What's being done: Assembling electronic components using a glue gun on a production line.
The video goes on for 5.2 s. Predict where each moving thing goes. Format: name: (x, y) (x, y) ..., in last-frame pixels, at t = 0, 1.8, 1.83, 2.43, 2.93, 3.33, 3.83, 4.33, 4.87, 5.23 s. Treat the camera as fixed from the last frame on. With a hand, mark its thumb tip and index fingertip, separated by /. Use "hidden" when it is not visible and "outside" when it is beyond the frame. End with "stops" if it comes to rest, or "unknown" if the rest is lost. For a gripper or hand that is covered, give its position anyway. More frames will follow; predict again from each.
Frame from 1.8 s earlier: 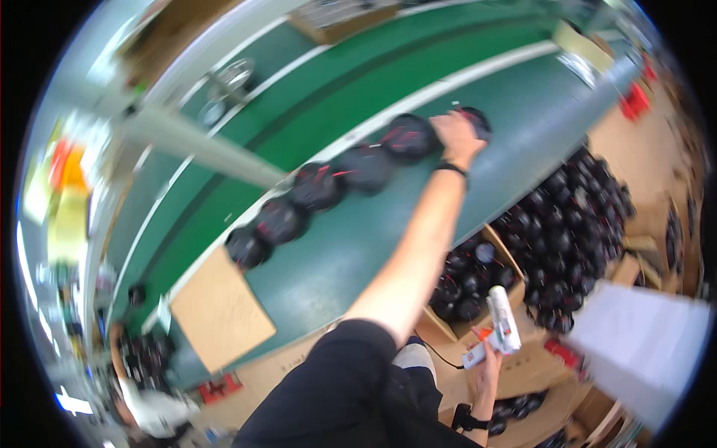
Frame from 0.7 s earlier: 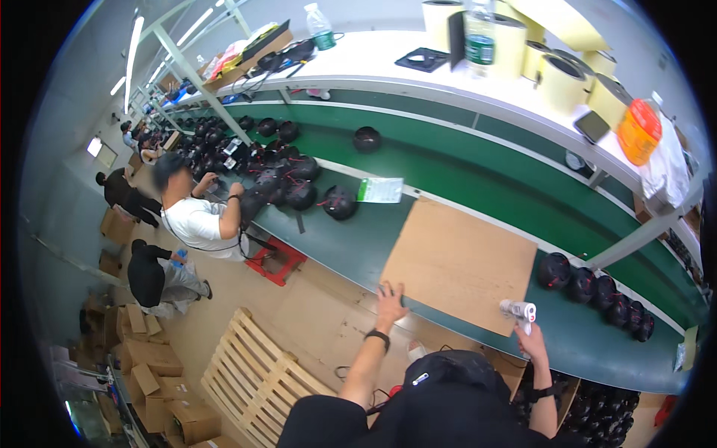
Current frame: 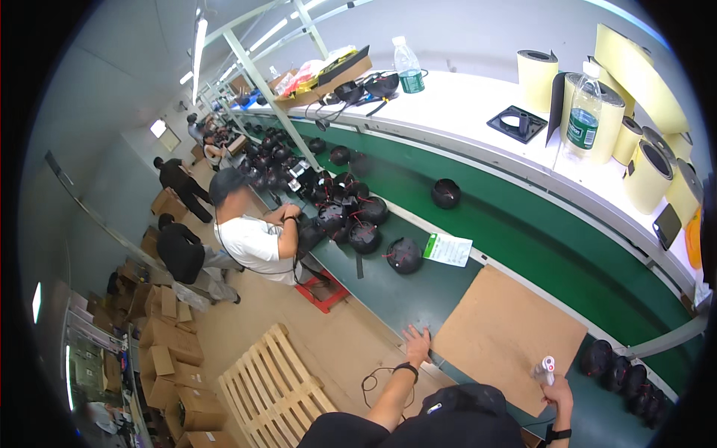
white glue gun: (546, 370) (537, 368) (536, 367) (536, 374) (531, 375) (535, 390) (501, 372) stops
round black housing with wires: (404, 255) (404, 255) (404, 255) (403, 253) (503, 339) (503, 338) (507, 334) stops
left hand: (428, 364)/(424, 327) (422, 369)/(432, 335) (421, 369)/(431, 337) (414, 266)/(399, 236) (486, 359)/(503, 342) (481, 337)/(488, 329) (510, 316)/(510, 316) (512, 316)/(512, 316) (489, 325)/(495, 321) (489, 326)/(495, 320)
right hand: (544, 385)/(544, 388) (533, 381)/(537, 381) (532, 381)/(536, 381) (527, 386)/(529, 389) (522, 384)/(525, 385) (525, 400)/(531, 394) (504, 380)/(512, 370) stops

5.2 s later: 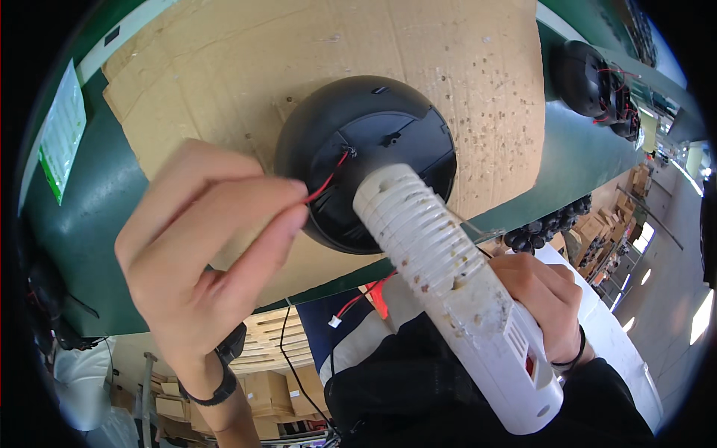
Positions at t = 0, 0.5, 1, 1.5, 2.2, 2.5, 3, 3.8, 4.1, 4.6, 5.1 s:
white glue gun: (457, 296) (511, 319) (473, 323) (485, 325) (489, 329) (523, 319) (576, 208) (489, 191) (486, 223) (528, 226) (503, 301)
round black housing with wires: (365, 164) (362, 169) (370, 166) (368, 168) (365, 171) (387, 157) (405, 171) (97, 269) stops
round black housing with wires: hidden hidden hidden hidden hidden hidden hidden hidden hidden (352, 207) (379, 216)
left hand: (280, 216)/(278, 185) (318, 281)/(331, 258) (318, 198)/(331, 168) (302, 228)/(316, 206) (298, 277)/(286, 263) (321, 287)/(302, 268) (411, 220)/(369, 90) (132, 364)/(93, 311) unknown
right hand: (479, 319)/(490, 286) (511, 337)/(520, 310) (489, 345)/(499, 312) (498, 346)/(508, 318) (497, 349)/(506, 321) (523, 354)/(538, 312) (555, 257)/(556, 239) (492, 232)/(498, 205) (490, 268)/(501, 232) (519, 264)/(523, 236) (515, 320)/(511, 289)

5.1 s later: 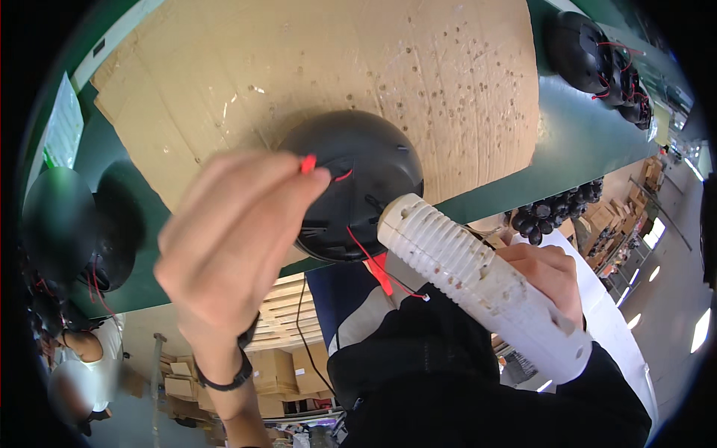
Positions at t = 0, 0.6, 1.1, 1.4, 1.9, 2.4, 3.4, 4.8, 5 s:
white glue gun: (484, 286) (444, 286) (452, 287) (445, 294) (454, 300) (487, 310) (463, 319) (541, 204) (536, 229)
round black housing with wires: (350, 185) (363, 185) (363, 181) (349, 182) (354, 176) (334, 186) (332, 189) (288, 124) (288, 124)
left hand: (299, 188)/(303, 170) (368, 111)/(366, 58) (330, 133)/(322, 79) (307, 238)/(290, 165) (278, 182)/(245, 125) (306, 256)/(305, 244) (306, 244)/(294, 225) (229, 277)/(158, 216) (73, 285)/(56, 277)
right hand: (497, 309)/(493, 273) (468, 301)/(480, 269) (475, 302)/(487, 272) (473, 309)/(483, 279) (475, 310)/(487, 283) (481, 315)/(488, 290) (478, 327)/(490, 305) (526, 266)/(539, 225) (521, 285)/(535, 237)

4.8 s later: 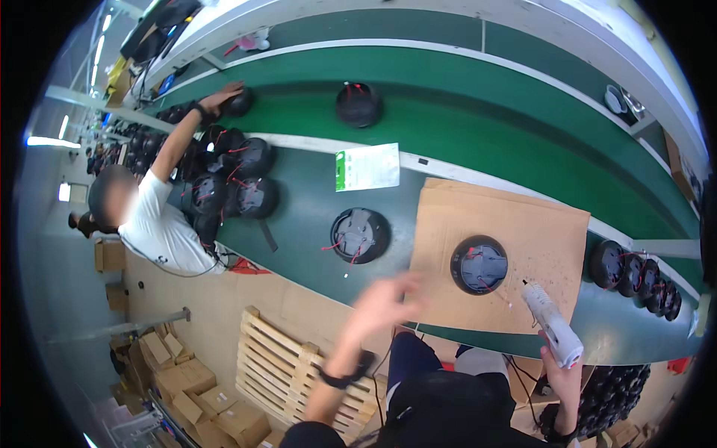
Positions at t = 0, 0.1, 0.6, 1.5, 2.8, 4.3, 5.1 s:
white glue gun: (551, 325) (545, 329) (517, 345) (548, 402) (511, 379) (526, 380) (526, 380)
round black housing with wires: (255, 197) (255, 197) (262, 212) (518, 317) stops
left hand: (425, 301)/(415, 260) (307, 232)/(284, 212) (279, 235)/(242, 196) (495, 339)/(513, 328) (516, 303)/(513, 300) (535, 311)/(537, 305) (521, 314)/(527, 307)
right hand: (540, 353)/(550, 337) (535, 354)/(545, 336) (501, 366)/(512, 346) (544, 404)/(547, 398) (520, 389)/(528, 376) (532, 387)/(541, 378) (531, 389)/(541, 380)

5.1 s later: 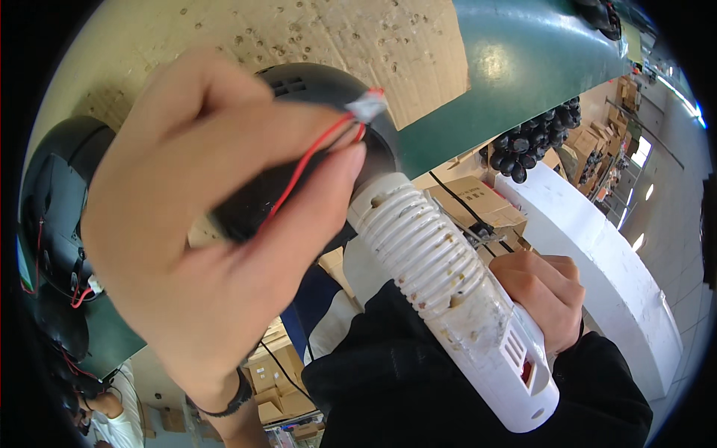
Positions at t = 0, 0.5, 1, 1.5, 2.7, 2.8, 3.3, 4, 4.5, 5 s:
white glue gun: (454, 298) (460, 307) (469, 310) (510, 322) (535, 143) (531, 146) (537, 178) (552, 167) (505, 275) (455, 298)
round black housing with wires: (303, 157) (292, 175) (290, 174) (304, 164) (75, 218) stops
round black housing with wires: hidden hidden hidden hidden hidden hidden hidden (327, 147) (333, 182) (323, 180)
left hand: (290, 175)/(285, 143) (299, 296)/(311, 247) (263, 214)/(252, 195) (274, 202)/(255, 149) (89, 333)/(62, 299) unknown
right hand: (477, 318)/(493, 283) (490, 321)/(500, 285) (489, 321)/(503, 288) (521, 352)/(535, 319) (512, 213)/(503, 178) (503, 217)/(498, 178) (494, 264)/(495, 205) (535, 225)/(525, 175) (508, 291)/(501, 267) (481, 308)/(482, 281)

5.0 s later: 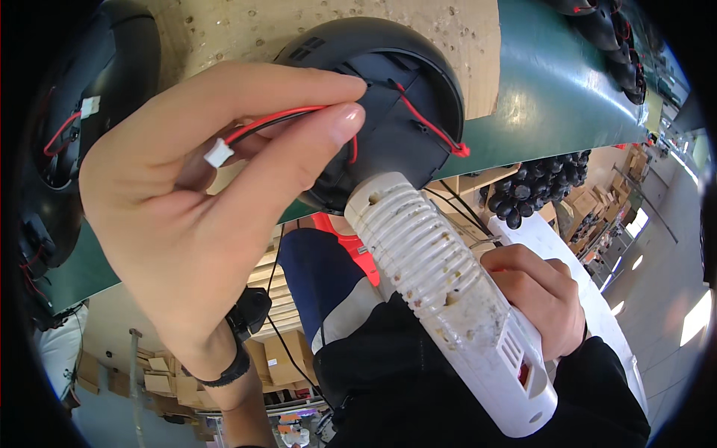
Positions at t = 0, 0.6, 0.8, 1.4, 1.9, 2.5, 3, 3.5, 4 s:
white glue gun: (450, 300) (477, 294) (462, 304) (488, 300) (476, 265) (480, 266) (472, 274) (494, 273) (625, 164)
round black housing with wires: (367, 116) (378, 107) (359, 113) (385, 105) (408, 106) (391, 111) (372, 105) (378, 109) (358, 119)
left hand: (301, 117)/(294, 80) (288, 168)/(284, 126) (294, 271)/(301, 247) (318, 130)/(335, 82) (449, 62)/(466, 47) (384, 59)/(399, 43) (311, 205)/(324, 166) (362, 240)/(341, 22) (377, 190)/(361, 35)
right hand: (475, 316)/(483, 286) (491, 318)/(502, 282) (481, 327)/(493, 291) (499, 315)/(504, 280) (503, 291)/(513, 255) (503, 292)/(516, 256) (502, 298)/(515, 258) (512, 301)/(519, 261) (604, 228)/(600, 166)

